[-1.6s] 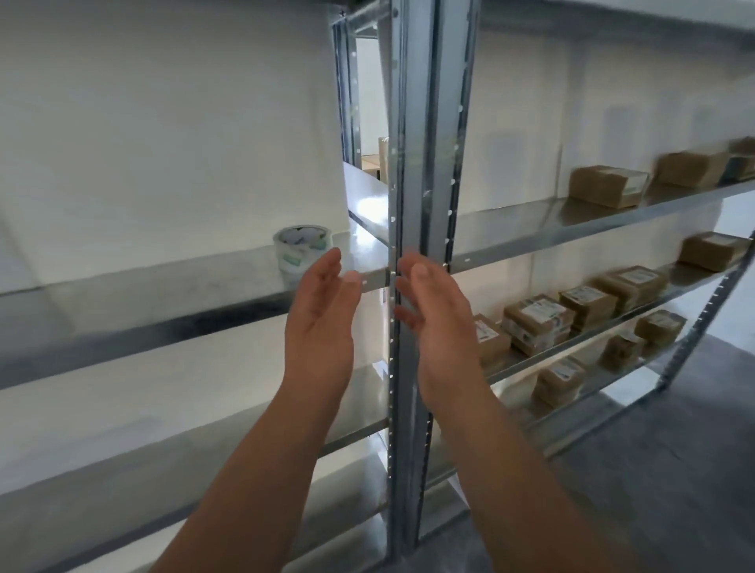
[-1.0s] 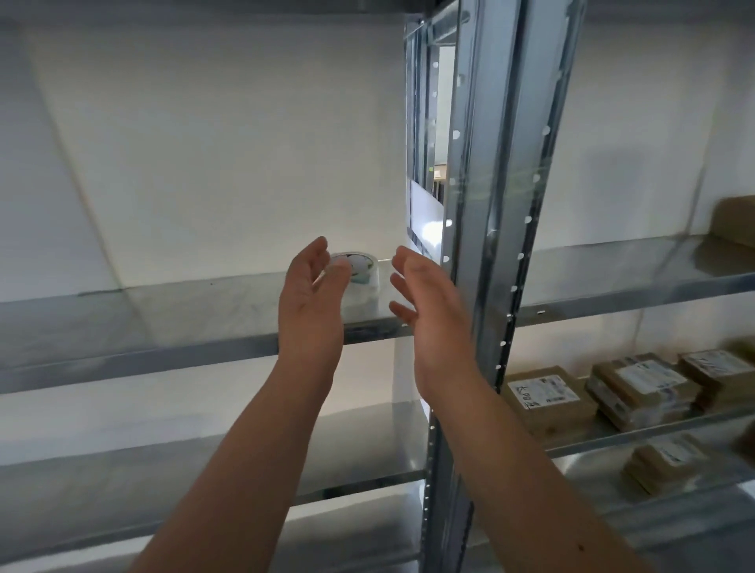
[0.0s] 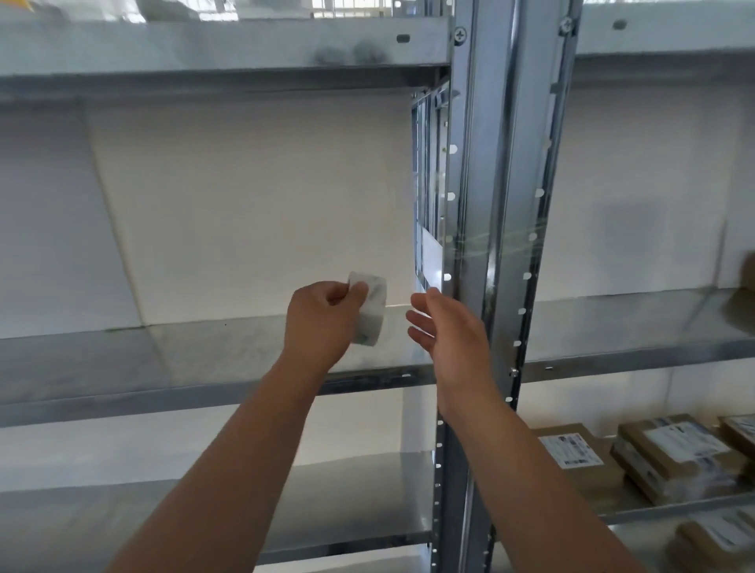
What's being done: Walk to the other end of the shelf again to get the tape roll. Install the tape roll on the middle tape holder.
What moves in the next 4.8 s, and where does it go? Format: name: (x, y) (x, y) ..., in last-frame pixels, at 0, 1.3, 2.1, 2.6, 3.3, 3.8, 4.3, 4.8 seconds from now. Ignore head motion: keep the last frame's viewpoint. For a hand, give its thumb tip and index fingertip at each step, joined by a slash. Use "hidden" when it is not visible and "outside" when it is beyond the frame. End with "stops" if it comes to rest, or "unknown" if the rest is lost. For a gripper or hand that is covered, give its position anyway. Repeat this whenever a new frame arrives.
clear printed packing tape roll: (367, 310) outside hidden hidden hidden outside outside outside
left hand: (359, 281)/(361, 308) outside unknown
right hand: (429, 292)/(410, 298) outside unknown

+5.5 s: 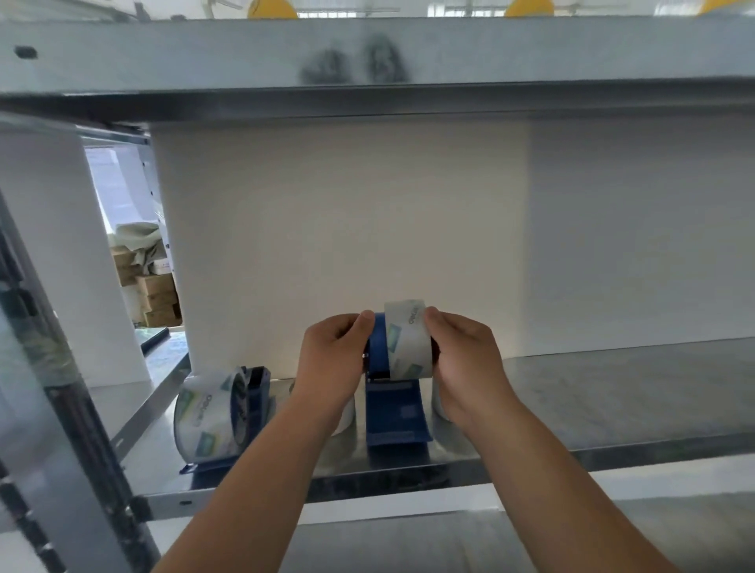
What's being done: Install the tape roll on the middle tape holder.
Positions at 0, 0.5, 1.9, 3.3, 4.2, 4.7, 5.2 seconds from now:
clear printed packing tape roll: (408, 340) (401, 349) (388, 363) (384, 379) (386, 396) (368, 401) (364, 345)
blue tape dispenser: (390, 380) (399, 392) (369, 296) (375, 315) (390, 337) (378, 341) (378, 301)
left hand: (366, 312)/(377, 339) (374, 329)/(387, 333) (393, 331)/(401, 367) (401, 358)/(401, 366) (380, 386)/(384, 383) (368, 390)/(366, 389) (342, 343)/(383, 322)
right hand: (425, 308)/(408, 322) (394, 325)/(398, 323) (401, 333)/(411, 299) (411, 289)/(404, 303) (392, 183)/(388, 199) (410, 268)/(411, 271) (398, 292)/(384, 296)

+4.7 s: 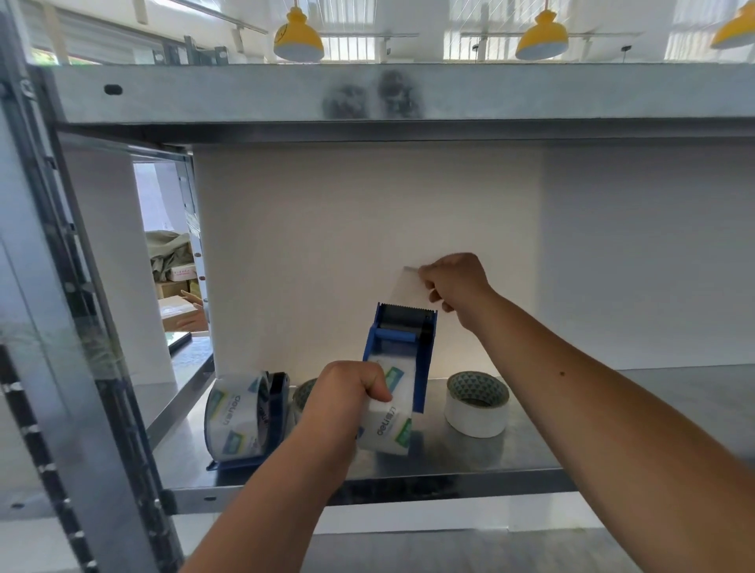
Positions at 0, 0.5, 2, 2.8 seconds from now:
clear printed packing tape roll: (386, 409) (384, 355) (401, 400) (392, 414)
blue tape dispenser: (399, 351) (398, 314) (401, 421) (394, 440)
left hand: (389, 397)/(386, 397) (366, 352)/(404, 333) (403, 373)/(406, 391) (382, 387)/(361, 352)
right hand: (426, 283)/(428, 286) (415, 307)/(402, 310) (432, 394)/(426, 412) (410, 391)/(425, 359)

